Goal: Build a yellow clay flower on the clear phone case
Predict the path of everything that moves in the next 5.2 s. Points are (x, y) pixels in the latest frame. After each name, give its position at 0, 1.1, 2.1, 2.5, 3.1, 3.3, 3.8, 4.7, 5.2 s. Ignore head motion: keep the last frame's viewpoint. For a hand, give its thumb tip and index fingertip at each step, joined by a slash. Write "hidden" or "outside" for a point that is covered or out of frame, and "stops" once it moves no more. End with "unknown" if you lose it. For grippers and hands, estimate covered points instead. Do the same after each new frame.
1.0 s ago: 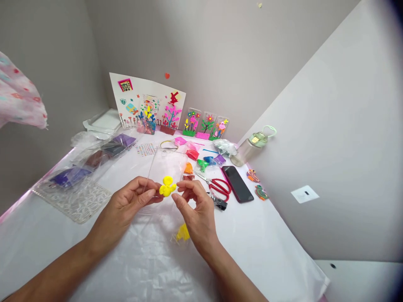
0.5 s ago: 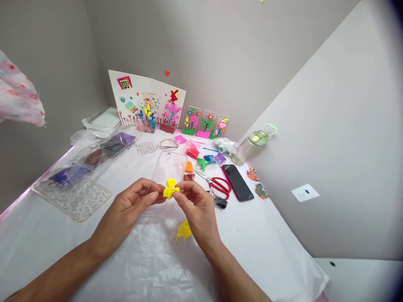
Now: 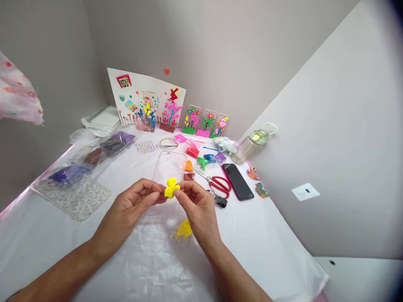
left hand: (160, 191)/(163, 191) (158, 188)/(161, 187) (158, 188)/(160, 188) (157, 188)/(159, 188) (157, 185)/(158, 189) (158, 188)/(160, 191) (161, 191)/(163, 193) (155, 195)/(162, 185) (156, 199)/(168, 189)
right hand: (174, 190)/(173, 189) (178, 188)/(174, 188) (179, 192)/(174, 191) (178, 193)/(173, 192) (178, 187)/(179, 177) (165, 197)/(169, 184) (166, 194)/(171, 191) (170, 191)/(174, 190) (169, 191)/(173, 189)

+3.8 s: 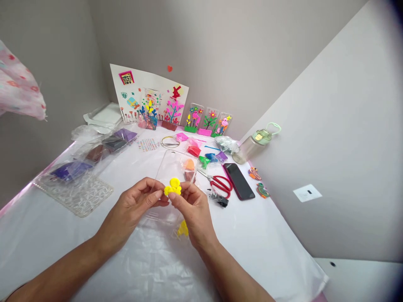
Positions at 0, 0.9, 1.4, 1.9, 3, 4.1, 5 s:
left hand: (163, 189)/(165, 191) (157, 192)/(164, 183) (158, 197)/(170, 187) (159, 197)/(170, 189) (156, 194)/(166, 192) (159, 190)/(158, 197) (163, 193)/(161, 197)
right hand: (168, 192)/(174, 190) (172, 189)/(176, 188) (172, 189)/(175, 188) (171, 189)/(175, 188) (169, 191)/(171, 189) (161, 197)/(165, 193) (167, 194)/(172, 190)

